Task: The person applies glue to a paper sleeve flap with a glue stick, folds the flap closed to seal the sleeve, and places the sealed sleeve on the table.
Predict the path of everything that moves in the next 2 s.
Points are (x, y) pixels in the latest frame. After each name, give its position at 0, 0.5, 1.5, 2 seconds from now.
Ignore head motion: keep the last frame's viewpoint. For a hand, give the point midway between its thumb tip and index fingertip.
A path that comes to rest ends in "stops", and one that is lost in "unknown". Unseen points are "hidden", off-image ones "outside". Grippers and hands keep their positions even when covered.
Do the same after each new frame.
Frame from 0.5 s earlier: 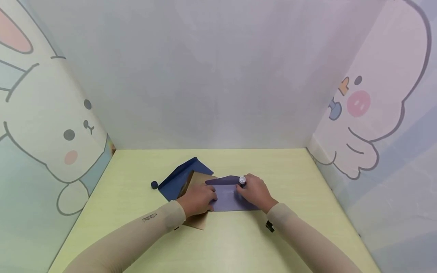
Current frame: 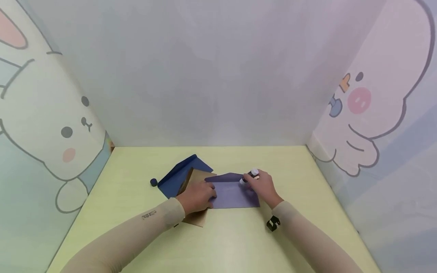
dark blue and white glue stick: (250, 176) (269, 178) (273, 179) (272, 180)
left hand: (214, 206) (214, 204) (217, 202) (218, 191)
right hand: (246, 179) (265, 178) (270, 180) (269, 179)

